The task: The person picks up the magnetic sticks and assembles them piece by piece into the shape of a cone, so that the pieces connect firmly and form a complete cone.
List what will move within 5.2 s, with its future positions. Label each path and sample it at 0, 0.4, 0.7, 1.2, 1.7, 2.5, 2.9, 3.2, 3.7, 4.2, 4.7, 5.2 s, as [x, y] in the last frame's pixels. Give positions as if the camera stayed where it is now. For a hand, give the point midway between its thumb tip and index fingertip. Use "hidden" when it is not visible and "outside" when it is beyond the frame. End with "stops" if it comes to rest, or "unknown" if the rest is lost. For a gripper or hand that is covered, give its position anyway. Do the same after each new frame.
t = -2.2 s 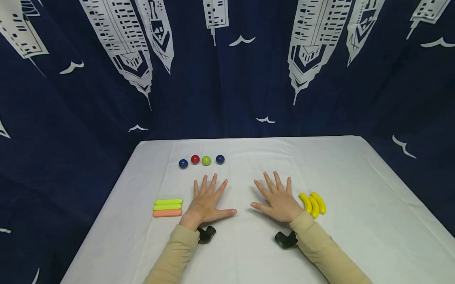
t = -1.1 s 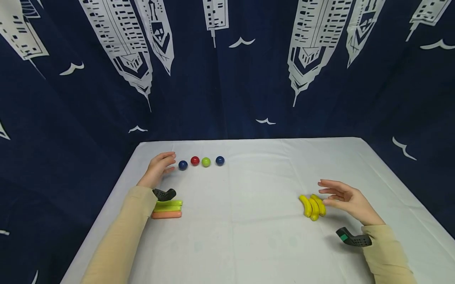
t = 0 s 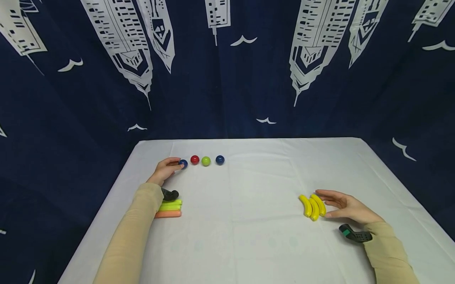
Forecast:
blue magnetic ball: [183, 164] [184, 164] [183, 164] [182, 165] [179, 164] [222, 176] [235, 186] [237, 192] [239, 194] [241, 196] [241, 196] [246, 202]
curved yellow magnetic stick: [321, 204] [321, 203] [321, 203] [321, 203] [324, 201] [271, 191] [259, 200] [257, 202] [254, 205] [252, 206] [249, 212] [252, 219]
left hand: [186, 162] [187, 162] [187, 162] [186, 162] [184, 162] [225, 174] [238, 185] [241, 190] [243, 193] [244, 195] [245, 195] [250, 201]
right hand: [326, 203] [324, 204] [322, 205] [322, 205] [326, 201] [274, 192] [262, 200] [259, 203] [256, 206] [255, 207] [256, 204] [254, 199]

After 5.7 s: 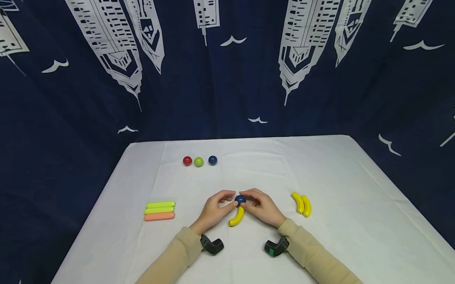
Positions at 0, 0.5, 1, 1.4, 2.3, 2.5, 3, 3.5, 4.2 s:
blue magnetic ball: [240, 200] [243, 204] [242, 209] [238, 212] stops
curved yellow magnetic stick: [238, 218] [233, 217] [226, 210] [224, 206] stops
left hand: [241, 198] [239, 216] [231, 206] [233, 207] stops
right hand: [245, 199] [246, 203] [248, 210] [246, 213] [299, 199] [309, 196] [308, 202] [308, 204] [310, 201]

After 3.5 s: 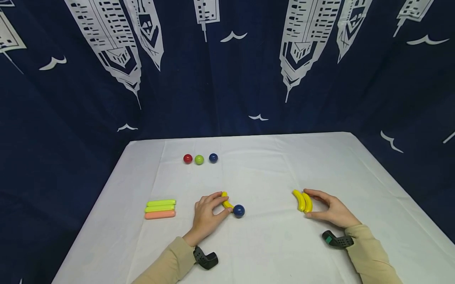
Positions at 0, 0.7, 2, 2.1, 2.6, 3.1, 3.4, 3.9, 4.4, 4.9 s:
curved yellow magnetic stick: [309, 202] [312, 199] [253, 197] [253, 197] [252, 199] [251, 199] stops
right hand: [309, 202] [312, 199] [255, 196] stops

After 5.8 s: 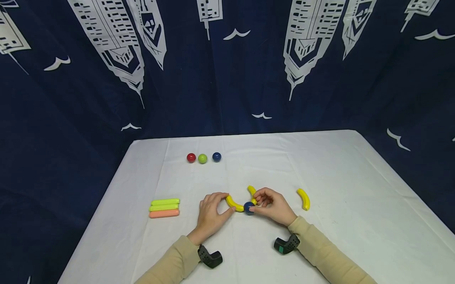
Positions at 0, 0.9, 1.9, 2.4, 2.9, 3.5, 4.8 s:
blue magnetic ball: [249, 208] [256, 197] [260, 197] [260, 197] [260, 197] [262, 195] [262, 199]
blue magnetic ball: [217, 157] [217, 157] [217, 157] [219, 159] [223, 173] [229, 189] [233, 192]
curved yellow magnetic stick: [233, 205] [244, 208] [249, 211] [248, 211] [247, 211] [253, 214] [250, 216]
curved yellow magnetic stick: [254, 193] [246, 186] [247, 188] [247, 188] [247, 188] stops
left hand: [237, 201] [237, 197] [224, 154] [226, 157] [229, 171] [235, 188] [239, 191]
right hand: [257, 203] [260, 195] [261, 194] [260, 194] [256, 192] stops

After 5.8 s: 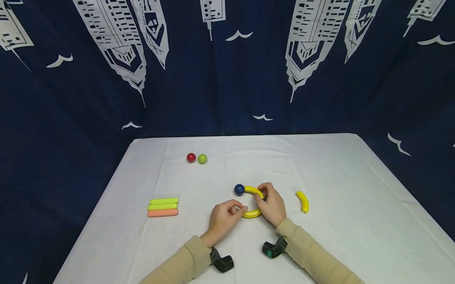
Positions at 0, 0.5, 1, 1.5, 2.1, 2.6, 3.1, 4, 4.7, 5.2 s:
blue magnetic ball: hidden hidden [263, 211] [261, 213] [260, 216] [243, 213] [227, 204] stops
blue magnetic ball: [240, 189] [241, 190] [243, 189] [247, 189] [250, 190] [257, 190] [256, 208] [255, 213] stops
curved yellow magnetic stick: [250, 215] [250, 215] [248, 216] [244, 215] [244, 214] [235, 199] [236, 192] stops
curved yellow magnetic stick: [255, 191] [256, 191] [258, 193] [259, 195] [259, 195] [257, 207] [240, 214] stops
left hand: [250, 208] [253, 211] [248, 210] [264, 214] [265, 217] [252, 212] [234, 202] stops
right hand: [262, 191] [261, 192] [262, 194] [255, 187] [254, 189] [259, 189] [258, 208] [298, 190] [306, 199] [303, 202]

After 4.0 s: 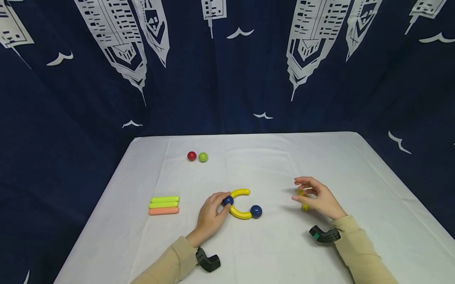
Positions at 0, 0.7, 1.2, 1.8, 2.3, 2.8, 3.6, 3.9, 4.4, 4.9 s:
blue magnetic ball: [227, 202] [228, 202] [228, 201] [228, 201] [227, 201] [228, 202] [228, 202] [228, 202] [232, 209] [238, 212]
blue magnetic ball: [256, 211] [256, 211] [256, 211] [256, 211] [256, 211] [256, 211] [256, 209] [257, 206] [258, 197] [257, 193]
curved yellow magnetic stick: [240, 192] [241, 192] [240, 192] [240, 192] [240, 192] [240, 192] [239, 191] [236, 189] [230, 193] [229, 198]
curved yellow magnetic stick: [240, 215] [240, 215] [240, 215] [240, 215] [240, 215] [240, 215] [241, 214] [243, 213] [248, 212] [253, 209]
curved yellow magnetic stick: [304, 200] [305, 199] [303, 199] [284, 199] [269, 201] [265, 198] [261, 194] [259, 191] [252, 185] [247, 183]
left hand: [235, 198] [235, 199] [235, 199] [235, 199] [235, 199] [235, 199] [235, 199] [235, 200] [240, 208] [244, 212]
right hand: [299, 188] [307, 198] [304, 200] [285, 200] [271, 201] [267, 199] [266, 195] [265, 196] [262, 197] [262, 192]

